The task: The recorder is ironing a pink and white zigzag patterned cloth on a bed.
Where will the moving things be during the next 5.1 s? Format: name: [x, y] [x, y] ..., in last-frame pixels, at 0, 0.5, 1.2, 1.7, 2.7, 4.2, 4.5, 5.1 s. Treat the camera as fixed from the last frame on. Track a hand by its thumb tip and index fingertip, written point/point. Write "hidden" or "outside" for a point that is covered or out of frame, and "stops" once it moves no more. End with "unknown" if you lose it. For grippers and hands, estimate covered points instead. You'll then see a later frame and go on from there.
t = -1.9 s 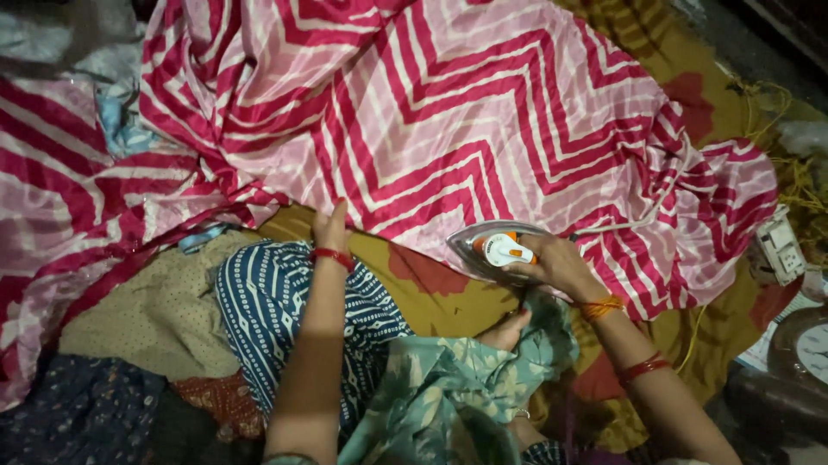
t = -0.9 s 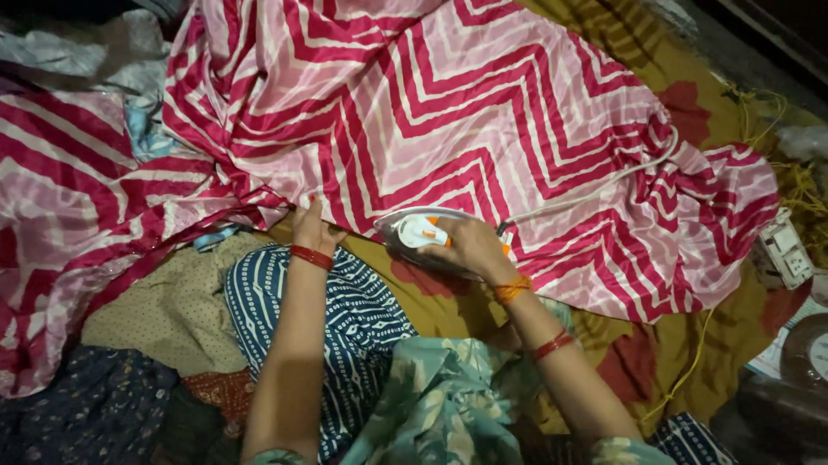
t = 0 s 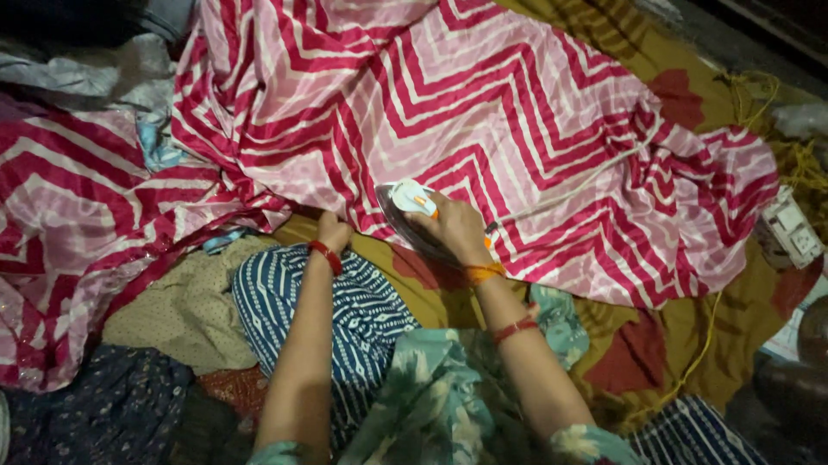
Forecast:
white and orange electric iron: [424, 217] [426, 215] [429, 212] [424, 211] [399, 194] [363, 199] [362, 190] [389, 210]
pink and white zigzag cloth: [433, 136] [439, 132] [433, 129] [421, 120] [423, 121] [386, 116] [402, 122] [414, 115]
left hand: [350, 230]/[358, 213] [352, 235]/[348, 223] [359, 280]/[357, 272] [353, 213]/[347, 221] [291, 178]/[288, 181] [253, 144]/[252, 131] [247, 149]/[246, 133] [246, 149]/[236, 132]
right hand: [407, 215]/[427, 193] [408, 214]/[429, 193] [412, 214]/[430, 193] [410, 212]/[424, 190] [382, 200]/[397, 180] [343, 210]/[366, 192] [343, 194]/[362, 172] [371, 218]/[399, 210]

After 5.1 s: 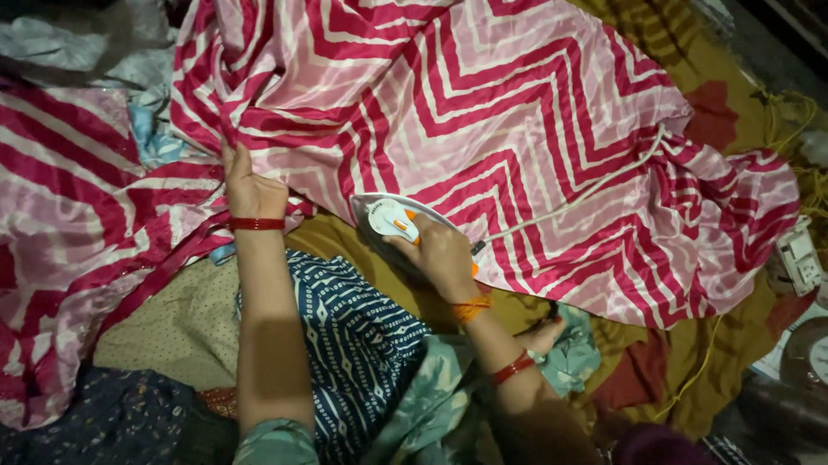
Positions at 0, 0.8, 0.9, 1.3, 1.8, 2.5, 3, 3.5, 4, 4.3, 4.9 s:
white and orange electric iron: [405, 230] [439, 251] [445, 258] [446, 207] [466, 265] [486, 224] [502, 222] [517, 201] [527, 233] [560, 189] [577, 231]
pink and white zigzag cloth: [453, 136] [475, 142] [472, 138] [483, 126] [498, 140] [504, 139] [498, 143] [504, 144] [514, 146] stops
left hand: [241, 141]/[229, 117] [330, 196]/[314, 196] [323, 190]/[311, 192] [315, 186]/[305, 185] [307, 189]/[301, 181] [332, 193]/[333, 191] [359, 214]/[343, 217] stops
right hand: [384, 239]/[415, 229] [416, 255]/[440, 242] [421, 258]/[447, 251] [427, 196]/[450, 184] [443, 262]/[467, 248] [471, 215]/[491, 202] [491, 213]/[510, 204] [516, 187]/[528, 183] [528, 224]/[545, 218] [566, 174]/[577, 173] [585, 223]/[599, 226]

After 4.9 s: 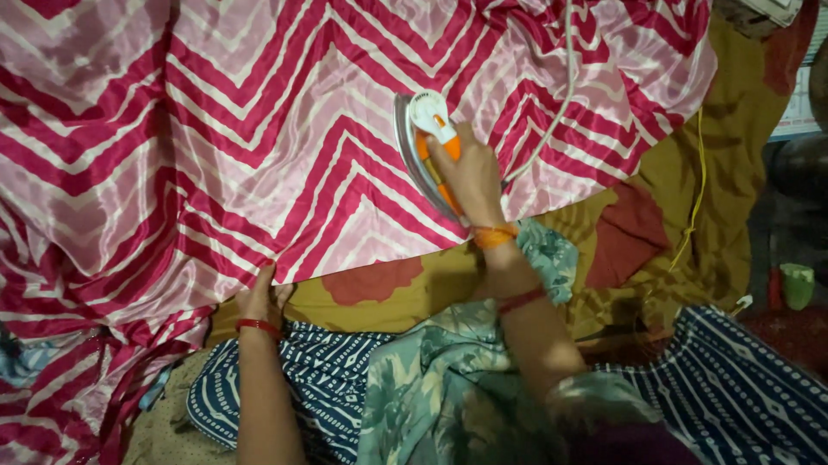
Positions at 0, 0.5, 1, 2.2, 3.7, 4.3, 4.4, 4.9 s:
white and orange electric iron: [433, 149] [447, 106] [396, 170] [286, 171] [335, 234] [347, 201] [367, 215] [367, 145]
pink and white zigzag cloth: [317, 123] [314, 124] [311, 125] [303, 136] [304, 133] [312, 129] [311, 128] [309, 120]
right hand: [430, 139]/[451, 128] [443, 88]/[469, 84] [391, 183]/[406, 152] [268, 184]/[280, 149] [322, 248]/[345, 222] [327, 202]/[351, 179] [351, 220]/[374, 194] [352, 136]/[380, 123]

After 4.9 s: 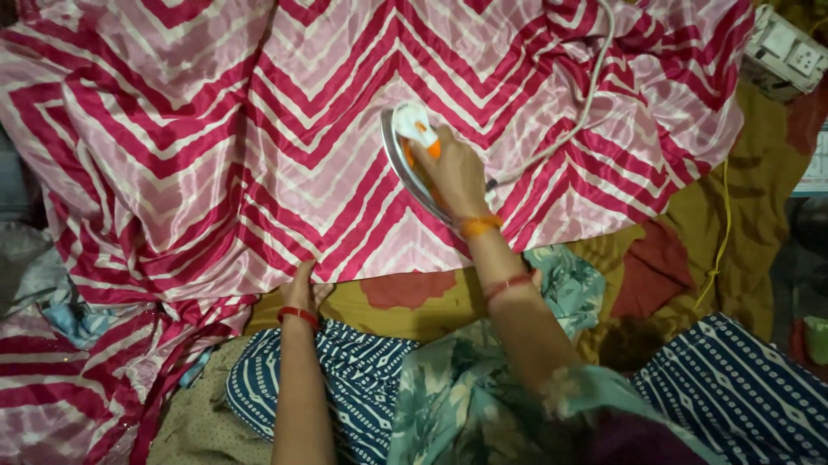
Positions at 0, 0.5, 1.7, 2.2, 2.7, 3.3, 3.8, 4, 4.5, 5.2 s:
white and orange electric iron: [422, 155] [452, 199] [502, 154] [521, 125] [507, 154] [477, 227] [618, 250] [707, 240] [811, 218] [791, 233]
pink and white zigzag cloth: [362, 129] [366, 137] [369, 129] [370, 128] [373, 130] [366, 129] [369, 134] [379, 129] [407, 106] [396, 100]
left hand: [313, 259]/[311, 266] [311, 261]/[309, 266] [309, 257]/[306, 266] [309, 255]/[309, 259] [315, 255]/[312, 260] [312, 250]/[313, 254] [306, 254]/[309, 258] [303, 242]/[314, 236] [326, 219]/[346, 222] [339, 222]/[337, 234]
right hand: [410, 145]/[436, 137] [448, 194]/[471, 184] [497, 151]/[519, 142] [518, 117]/[544, 106] [502, 154]/[527, 138] [474, 239]/[472, 209] [641, 260]/[619, 234] [729, 252]/[725, 234] [788, 234]/[822, 214] [802, 264]/outside

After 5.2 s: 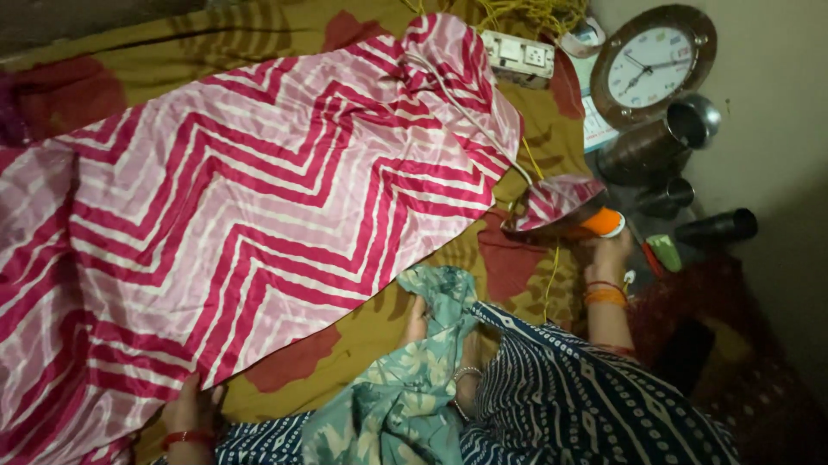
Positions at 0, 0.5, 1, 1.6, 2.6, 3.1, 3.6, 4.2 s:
white and orange electric iron: [567, 212] [551, 218] stops
pink and white zigzag cloth: [220, 232] [207, 240] [174, 240] [185, 237] [226, 233] [208, 209] [151, 98] [237, 204]
left hand: [202, 372]/[208, 384] [205, 372]/[206, 364] [242, 343]/[242, 331] [250, 334]/[273, 320] [166, 342]/[184, 336] [12, 346]/[47, 327] unknown
right hand: [594, 229]/[608, 216] [471, 208]/[467, 196] [275, 377]/[256, 319] [267, 357]/[268, 361] [308, 313]/[305, 299] [336, 219]/[333, 214] outside [404, 227]/[422, 205]

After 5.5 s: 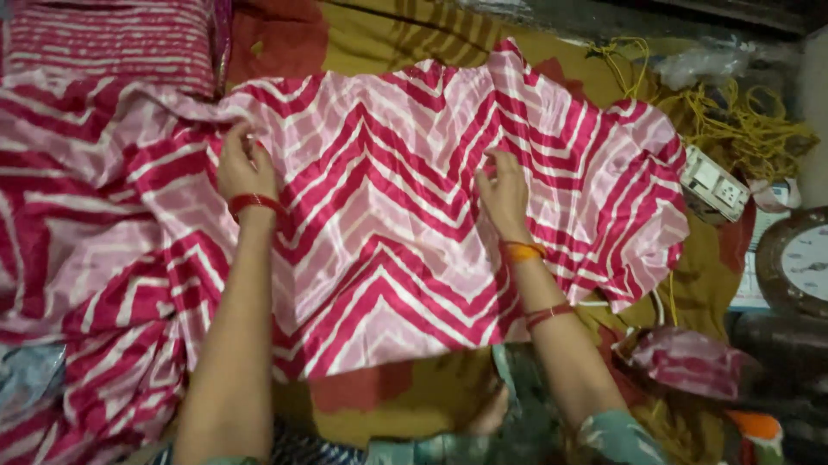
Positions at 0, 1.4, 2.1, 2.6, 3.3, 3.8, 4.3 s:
pink and white zigzag cloth: [369, 220] [379, 197] stops
left hand: [252, 147]/[244, 125] [358, 161]/[352, 125] [369, 245]/[350, 216] [337, 283]/[324, 250] [389, 308]/[382, 275] stops
right hand: [481, 171]/[489, 152] [390, 107]/[399, 64] [379, 237]/[385, 204] [477, 267]/[498, 237] [424, 300]/[445, 265] [520, 297]/[551, 274] [730, 304]/[752, 290]

